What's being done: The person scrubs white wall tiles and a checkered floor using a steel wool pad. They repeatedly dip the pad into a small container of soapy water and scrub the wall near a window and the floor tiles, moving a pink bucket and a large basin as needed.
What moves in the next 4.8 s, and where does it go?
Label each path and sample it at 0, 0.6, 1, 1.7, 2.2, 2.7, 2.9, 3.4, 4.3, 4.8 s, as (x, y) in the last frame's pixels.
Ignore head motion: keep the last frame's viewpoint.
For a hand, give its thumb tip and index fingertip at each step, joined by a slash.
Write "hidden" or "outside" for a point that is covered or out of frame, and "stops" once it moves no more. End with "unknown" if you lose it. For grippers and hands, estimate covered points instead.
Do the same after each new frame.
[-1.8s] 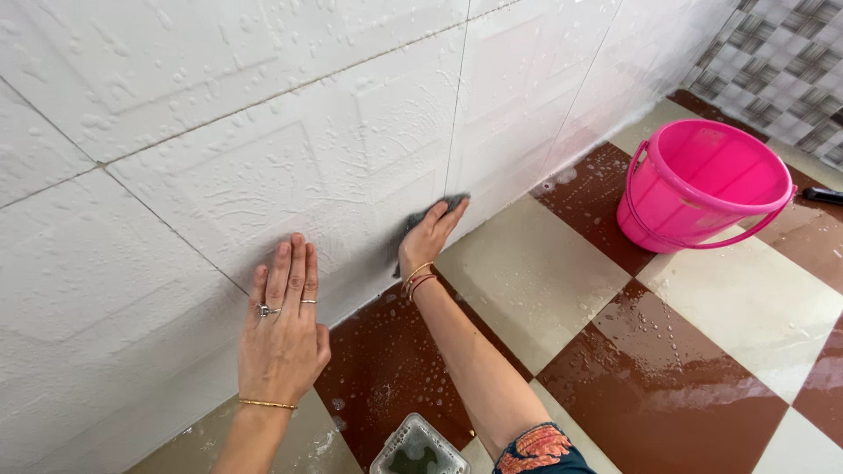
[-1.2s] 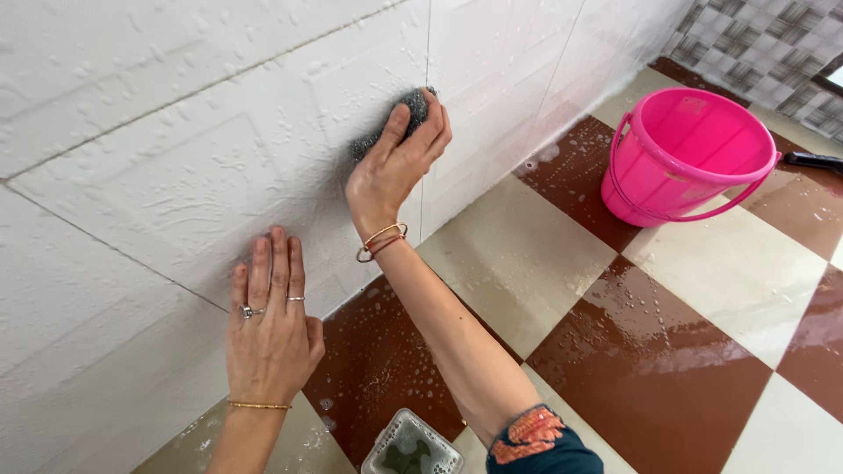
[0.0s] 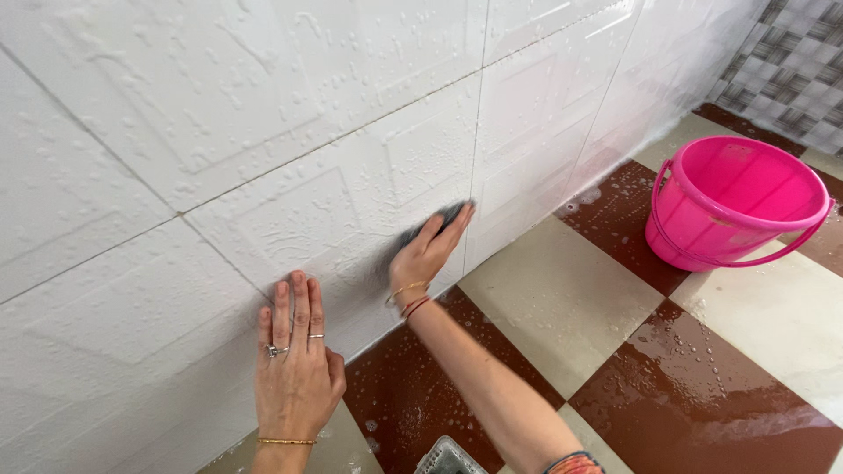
grey steel wool pad: (436, 224) (250, 223) (348, 153) (359, 158) (391, 309) (448, 296) (353, 373) (286, 430) outside (434, 304)
left hand: (324, 355)/(309, 282) (216, 386)/(157, 298) (176, 408)/(110, 322) (147, 434)/(95, 347) (293, 462)/(249, 415) (297, 473)/(256, 448) outside outside outside outside
right hand: (439, 217)/(468, 205) (221, 243)/(177, 200) (327, 160)/(372, 114) (335, 163)/(375, 122) (376, 314)/(376, 291) (434, 283)/(452, 266) (342, 359)/(364, 332) (276, 434)/(270, 405) outside (423, 304)/(429, 280)

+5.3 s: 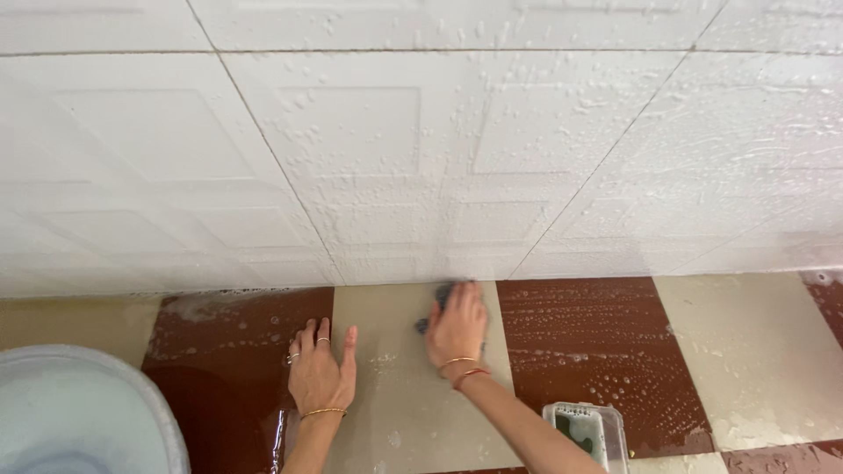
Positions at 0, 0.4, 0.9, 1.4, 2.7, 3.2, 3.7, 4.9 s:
grey steel wool pad: (444, 307) (352, 335) (671, 347) (636, 352) (413, 401) (517, 396) (465, 459) outside
small clear plastic soap container: (585, 438) (585, 438) (585, 438) (470, 352) (432, 300) (432, 300) (432, 300) (562, 419)
left hand: (352, 331)/(321, 322) (347, 328)/(320, 309) (535, 395)/(496, 356) (433, 347)/(431, 353) (313, 415)/(299, 381) (375, 432)/(348, 389) (451, 439)/(430, 392) outside/(554, 467)
right hand: (436, 301)/(464, 282) (349, 333)/(347, 299) (658, 339)/(680, 315) (626, 345)/(652, 327) (402, 410)/(427, 372) (509, 403)/(522, 365) (470, 457)/(479, 406) outside

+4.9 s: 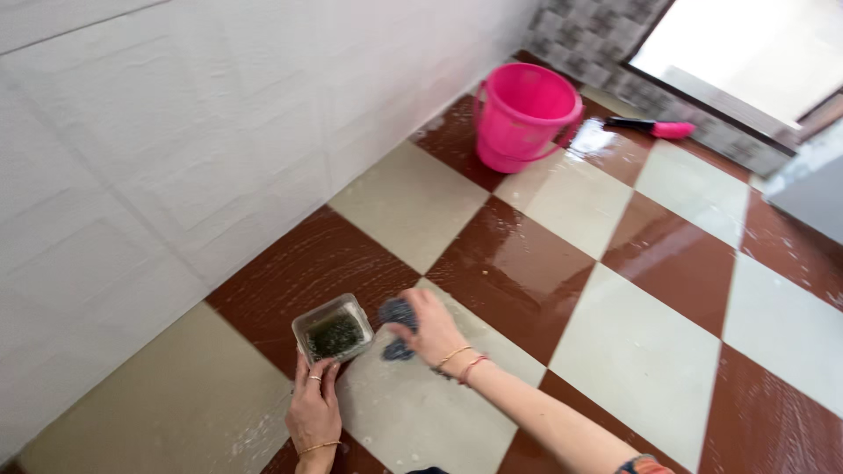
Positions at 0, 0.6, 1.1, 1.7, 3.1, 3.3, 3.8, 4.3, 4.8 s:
grey steel wool pad: (398, 325) (452, 308) (563, 221) (521, 197) (485, 174) (469, 206) (497, 180) (496, 173) (468, 161)
small clear plastic soap container: (332, 332) (387, 314) (340, 254) stops
left hand: (332, 365)/(328, 362) (369, 357)/(364, 353) unknown
right hand: (394, 327)/(403, 299) (448, 320)/(454, 296) (553, 219)/(564, 210) (528, 194)/(528, 188) (482, 177)/(481, 170) (464, 204)/(461, 198) (494, 173)/(493, 171) (483, 169)/(483, 160) (454, 160)/(453, 148)

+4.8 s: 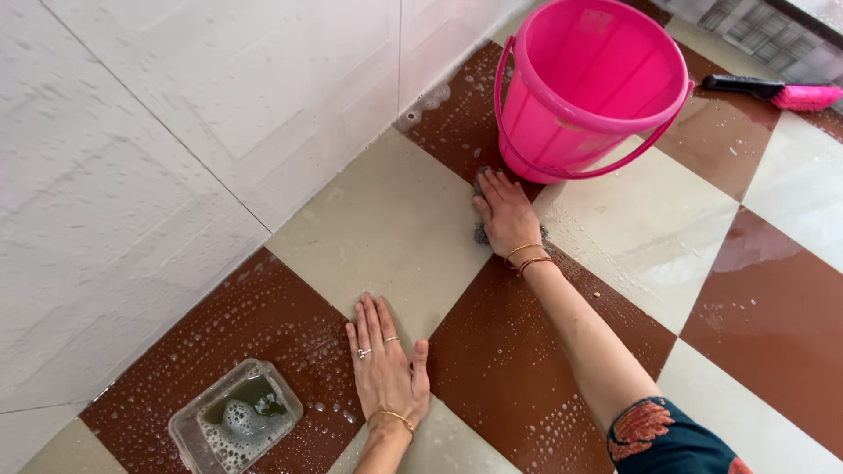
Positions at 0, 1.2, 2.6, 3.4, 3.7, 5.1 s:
grey steel wool pad: (490, 203) (445, 188) (402, 269) (607, 296) (707, 296) (805, 287)
left hand: (425, 337)/(373, 298) (426, 346)/(359, 307) (411, 347)/(352, 306) (542, 357)/(516, 305) (562, 347)/(537, 291) (628, 315)/(606, 263)
right hand: (466, 203)/(470, 178) (425, 192)/(425, 170) (382, 278)/(385, 247) (599, 293)/(612, 272) (699, 289)/(711, 275) (798, 283)/(830, 280)

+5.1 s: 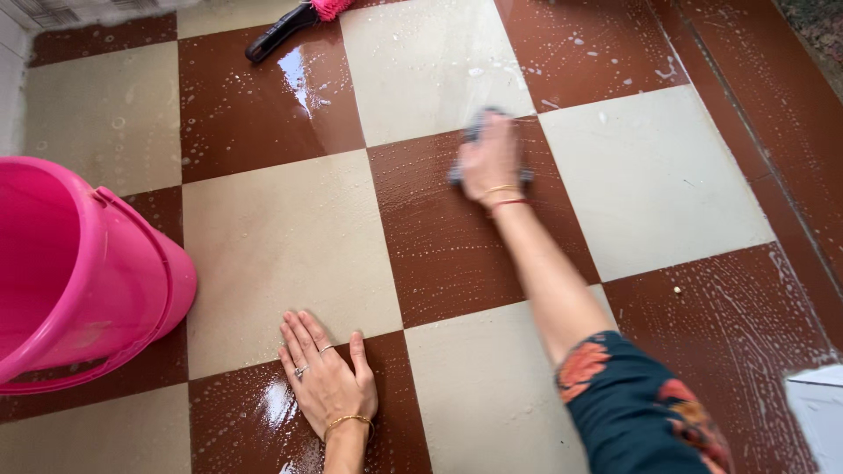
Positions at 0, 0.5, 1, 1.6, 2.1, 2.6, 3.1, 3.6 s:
grey steel wool pad: (482, 145) (340, 119) (550, 90) (312, 225) (710, 273) (268, 372) (687, 335) (407, 375)
left hand: (357, 328)/(298, 308) (364, 325)/(308, 308) (363, 325)/(307, 308) (367, 357)/(309, 337) (390, 369)/(347, 336) (317, 443)/(265, 417) (317, 443)/(271, 412) (336, 464)/(317, 420)
right hand: (475, 147)/(489, 125) (349, 128)/(328, 112) (515, 96)/(544, 71) (308, 261)/(296, 224) (667, 284)/(689, 257) (266, 416)/(256, 371) (645, 338)/(684, 310) (396, 403)/(406, 357)

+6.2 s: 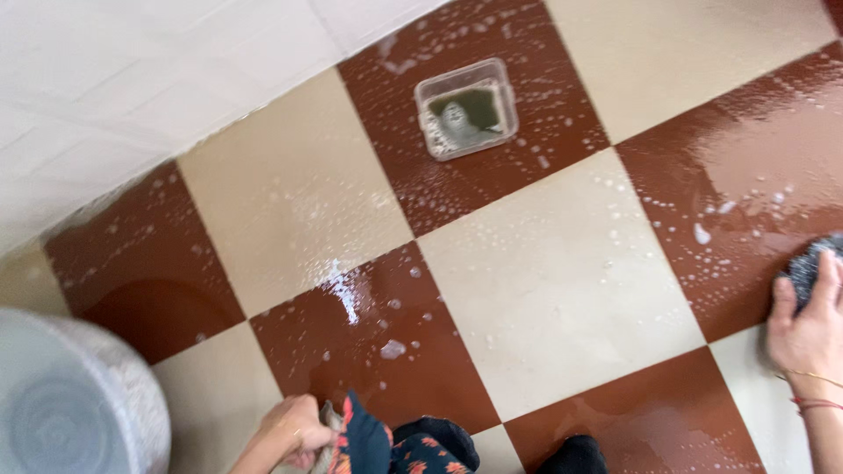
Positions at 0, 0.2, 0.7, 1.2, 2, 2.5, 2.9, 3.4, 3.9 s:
grey steel wool pad: hidden (833, 243) outside outside (836, 103) outside (842, 60) outside (840, 315)
small beige rag: (325, 432) (335, 403) (678, 201) (777, 285) hidden hidden hidden hidden hidden
left hand: (334, 432)/(313, 417) (325, 395)/(324, 399) (675, 217)/(659, 208) (760, 307)/(770, 283) (749, 162)/(750, 110) (787, 183)/(814, 108) outside (813, 184)/outside (810, 268)/outside

